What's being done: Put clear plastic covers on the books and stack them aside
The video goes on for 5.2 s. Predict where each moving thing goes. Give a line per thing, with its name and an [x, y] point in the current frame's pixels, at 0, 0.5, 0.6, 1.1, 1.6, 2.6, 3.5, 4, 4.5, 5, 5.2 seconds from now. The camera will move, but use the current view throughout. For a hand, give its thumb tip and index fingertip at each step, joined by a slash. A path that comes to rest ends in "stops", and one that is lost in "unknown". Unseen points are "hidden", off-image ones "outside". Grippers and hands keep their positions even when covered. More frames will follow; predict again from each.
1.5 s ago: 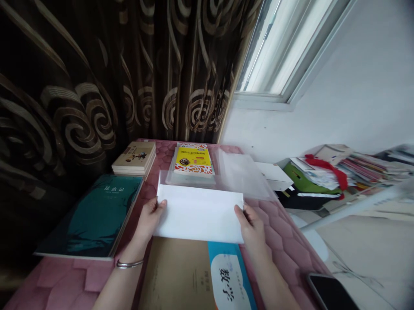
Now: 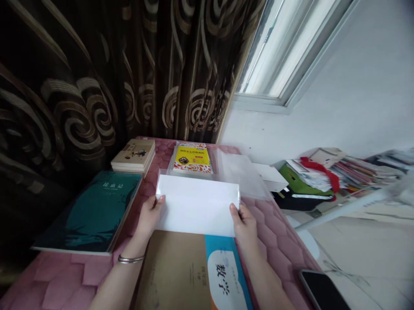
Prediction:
math textbook with clear cover: [195, 243] [195, 242] [195, 242] [197, 238] [199, 233] [197, 235] [196, 238] [195, 243] stops
left hand: [166, 197]/[164, 203] [166, 198]/[165, 199] [166, 198]/[164, 201] [168, 200]/[166, 206] [165, 199]/[165, 206] [163, 201]/[162, 208] [163, 198]/[162, 202] [163, 211]/[160, 202] [162, 213]/[160, 206] [175, 218]/[189, 208] [183, 219]/[185, 205]
right hand: [231, 206]/[232, 215] [231, 207]/[231, 215] [231, 206]/[232, 217] [234, 204]/[233, 214] [233, 205]/[232, 211] [234, 204]/[234, 216] [232, 204]/[231, 213] [227, 204]/[225, 212] [224, 206]/[228, 204] [223, 207]/[218, 203] [222, 208]/[218, 204]

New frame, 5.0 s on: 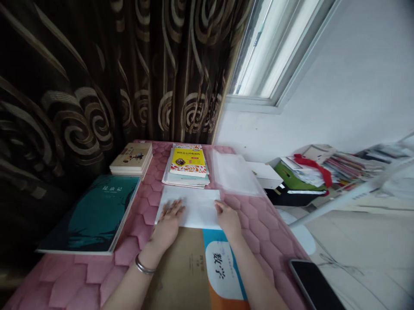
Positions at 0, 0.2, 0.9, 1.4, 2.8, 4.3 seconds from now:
left hand: [173, 218]/[186, 208] [181, 218]/[182, 205] [183, 220]/[178, 204] [183, 220]/[179, 206] [180, 197]/[178, 188] [177, 199]/[174, 188]
right hand: [219, 206]/[214, 202] [218, 206]/[214, 203] [161, 202]/[161, 194] [158, 199]/[162, 191] [188, 200]/[186, 196] [179, 195]/[182, 187]

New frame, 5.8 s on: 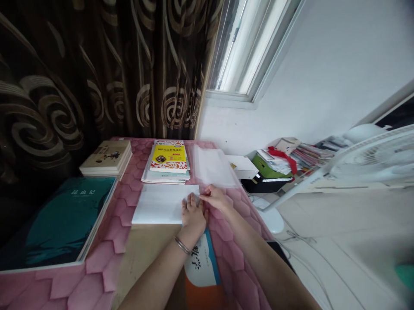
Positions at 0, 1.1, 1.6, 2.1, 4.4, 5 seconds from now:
pile of clear plastic covers: [214, 167] hidden [209, 155] [205, 157] stops
left hand: [206, 209]/[200, 199] [208, 211]/[201, 198] [208, 212]/[201, 198] [208, 213]/[201, 198] [149, 200]/[149, 195] unknown

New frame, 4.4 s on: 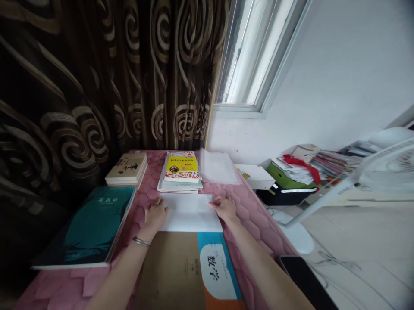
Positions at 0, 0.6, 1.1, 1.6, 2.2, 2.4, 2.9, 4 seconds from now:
math textbook with clear cover: [189, 243] [187, 241] [186, 240] [186, 249] [184, 252] [185, 250] [184, 251] [175, 241]

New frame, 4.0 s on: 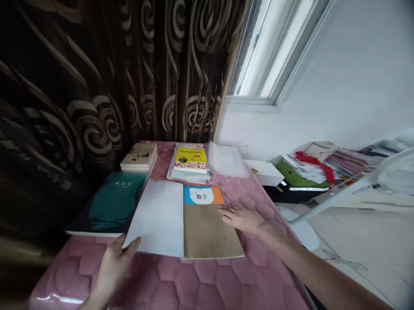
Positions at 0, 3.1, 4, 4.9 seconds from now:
math textbook with clear cover: [185, 220] [201, 222] stops
left hand: [141, 238]/[137, 238] [174, 210]/[177, 197] [186, 196]/[184, 186] [187, 245]/[192, 226]
right hand: [229, 216]/[223, 219] [223, 223]/[216, 213] [224, 225]/[216, 215] [197, 252]/[194, 229]

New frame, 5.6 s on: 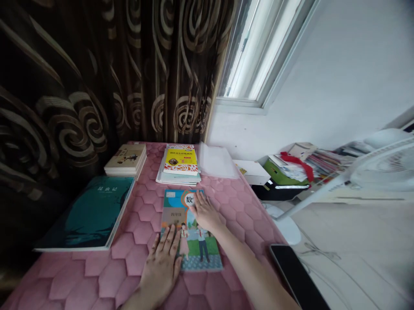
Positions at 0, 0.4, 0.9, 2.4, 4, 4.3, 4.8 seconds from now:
left hand: [176, 253]/[182, 231] [194, 244]/[194, 224] [202, 241]/[201, 220] [172, 226]/[172, 210] [162, 205]/[158, 196] [192, 229]/[196, 213] [176, 215]/[176, 200]
right hand: [189, 206]/[193, 194] [208, 224]/[208, 219] [209, 214]/[208, 218] [204, 215]/[208, 221] [194, 260]/[185, 255] [196, 264]/[185, 254] [203, 266]/[193, 255]

